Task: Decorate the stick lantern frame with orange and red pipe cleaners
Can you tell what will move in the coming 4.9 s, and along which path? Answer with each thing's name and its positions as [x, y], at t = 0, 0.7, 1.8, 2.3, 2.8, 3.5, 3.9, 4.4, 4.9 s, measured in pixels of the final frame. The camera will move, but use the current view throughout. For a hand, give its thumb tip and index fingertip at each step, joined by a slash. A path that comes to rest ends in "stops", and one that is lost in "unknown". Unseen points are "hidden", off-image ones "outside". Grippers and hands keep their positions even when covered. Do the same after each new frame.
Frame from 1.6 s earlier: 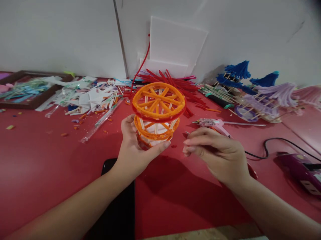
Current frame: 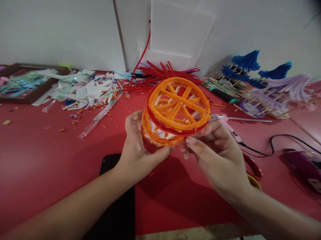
orange stick lantern frame: [174, 113] [148, 105] [151, 105] [151, 106] [152, 106] [150, 106] [150, 104] [141, 102] hidden
small red pipe cleaner piece: hidden hidden [186, 132] [184, 141] [182, 150] [178, 160] [179, 151] [180, 140] [180, 139]
left hand: [172, 148]/[150, 117] [166, 132]/[141, 114] [166, 134]/[141, 116] [167, 134]/[141, 115] [166, 133]/[140, 114] [166, 133]/[141, 114] [166, 132]/[145, 113] [157, 128]/[165, 122] unknown
right hand: [188, 139]/[203, 137] [185, 134]/[189, 134] [186, 135]/[185, 129] [185, 142]/[187, 138] [182, 153]/[187, 152] [180, 166]/[181, 160] [181, 145]/[180, 142] [187, 142]/[181, 142] [186, 140]/[182, 143]

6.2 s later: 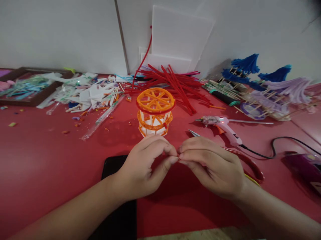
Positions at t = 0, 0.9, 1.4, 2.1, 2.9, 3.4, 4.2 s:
orange stick lantern frame: [155, 112] [155, 112] [155, 112] [168, 118] [170, 120] [172, 120] [174, 121]
small red pipe cleaner piece: [179, 157] [177, 156] [186, 138] [189, 138] [192, 139] hidden hidden
left hand: [174, 157]/[174, 162] [172, 155]/[172, 160] [164, 136]/[134, 109] [170, 143]/[160, 128] [169, 144]/[162, 129] [171, 144]/[162, 128] [171, 146]/[164, 128]
right hand: [185, 158]/[179, 160] [182, 159]/[181, 157] [187, 141]/[188, 144] [193, 132]/[195, 134] [191, 134]/[194, 136] stops

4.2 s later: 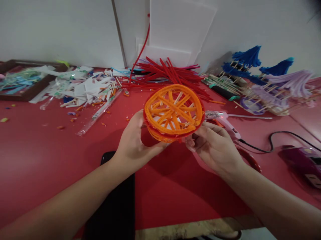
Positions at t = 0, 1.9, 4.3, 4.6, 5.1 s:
orange stick lantern frame: [172, 115] [152, 103] [147, 109] [173, 120] [163, 110]
pink hot glue gun: [222, 119] [243, 134] [212, 116] [216, 115] [216, 115]
left hand: [169, 141]/[162, 122] [164, 134]/[146, 109] [167, 140]/[153, 110] [175, 154]/[165, 119] [173, 143]/[156, 108]
right hand: [191, 128]/[192, 132] [214, 136]/[215, 129] [216, 118]/[217, 119] [202, 131]/[195, 135] [189, 132]/[187, 134]

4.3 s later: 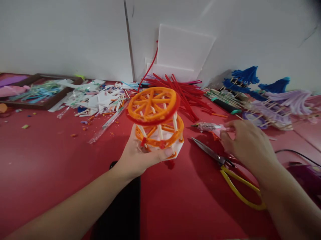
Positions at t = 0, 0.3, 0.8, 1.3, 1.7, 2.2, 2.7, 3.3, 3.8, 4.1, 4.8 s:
orange stick lantern frame: [157, 123] [180, 134] [171, 124] [154, 117] [157, 118] [169, 123] [176, 126] [180, 128] [181, 129] [181, 129] [189, 139]
small red pipe cleaner piece: [162, 144] hidden hidden hidden [164, 135] [173, 148] [177, 153] [178, 156] [178, 157] [178, 159] [181, 168]
small red pipe cleaner piece: [171, 164] hidden hidden hidden [180, 151] [196, 143] [195, 148] hidden hidden hidden hidden
left hand: [175, 152]/[161, 123] [182, 166]/[172, 132] [180, 155]/[164, 120] [170, 140]/[152, 116] [171, 141]/[153, 115] [177, 153]/[160, 120] [178, 157]/[163, 120] [181, 158]/[166, 118] [180, 160]/[168, 121] [181, 161]/[171, 128] [186, 172]/[179, 130]
right hand: [220, 131]/[222, 132] [207, 145]/[201, 148] [195, 145]/[192, 146] [175, 162]/[171, 163] [184, 151]/[180, 153] [197, 147]/[201, 144] [195, 148]/[207, 146] [194, 150]/[204, 145] [194, 152]/[199, 145] [202, 149]/[200, 145] [204, 157]/[200, 157]

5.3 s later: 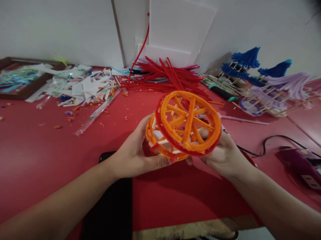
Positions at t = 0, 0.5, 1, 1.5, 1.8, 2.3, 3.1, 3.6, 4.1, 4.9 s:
orange stick lantern frame: [183, 127] [177, 123] [177, 127] [181, 130] [178, 124] [163, 114] [173, 124] [171, 118] [174, 120] [151, 111]
small red pipe cleaner piece: [173, 159] [168, 151] [167, 149] [170, 152] [171, 148] [150, 142] [158, 152] [155, 145] [158, 134] hidden
small red pipe cleaner piece: hidden [192, 147] [192, 146] [194, 152] [194, 144] [171, 142] [173, 144] [175, 146] [181, 139] [145, 128]
left hand: [175, 161]/[170, 116] [175, 158]/[172, 120] [174, 157]/[174, 125] [173, 161]/[175, 124] [175, 156]/[167, 119] [173, 145]/[157, 115] unknown
right hand: [193, 149]/[190, 151] [193, 143]/[189, 149] [197, 142]/[190, 142] [202, 147]/[190, 156] [202, 141]/[191, 142] [185, 138]/[183, 139] [184, 140]/[192, 151] [182, 140]/[190, 149] [190, 131]/[187, 127] [218, 126]/[218, 128]

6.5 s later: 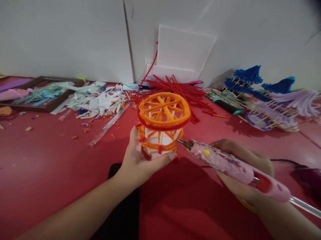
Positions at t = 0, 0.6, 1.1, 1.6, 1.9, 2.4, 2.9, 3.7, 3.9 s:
orange stick lantern frame: [162, 125] [164, 125] [163, 124] [144, 117] [146, 118] [149, 120] [150, 119] [169, 126] [175, 128]
pink hot glue gun: [236, 168] [239, 167] [240, 168] [220, 126] [218, 134] [219, 137] stops
small red pipe cleaner piece: [140, 138] [144, 141] [143, 139] hidden hidden hidden [134, 130] [147, 140] [152, 143]
small red pipe cleaner piece: [160, 150] [162, 150] [161, 149] [144, 130] [145, 132] [149, 134] [150, 133] [165, 150] [169, 155]
small red pipe cleaner piece: [176, 161] [176, 161] [176, 161] [176, 161] [176, 161] hidden hidden [196, 154] [200, 154]
left hand: [174, 152]/[155, 133] [175, 153]/[154, 133] [175, 153]/[155, 131] [162, 137]/[148, 120] [166, 137]/[156, 123] [169, 140]/[151, 120] [170, 140]/[159, 124] [180, 156]/[160, 130] [182, 161]/[161, 130]
right hand: [213, 158]/[213, 157] [217, 160]/[219, 159] [218, 160]/[223, 162] [216, 134]/[233, 145] [218, 136]/[224, 139] [182, 167]/[174, 165] [183, 161]/[175, 162] [196, 156]/[193, 152] [199, 161]/[199, 151]

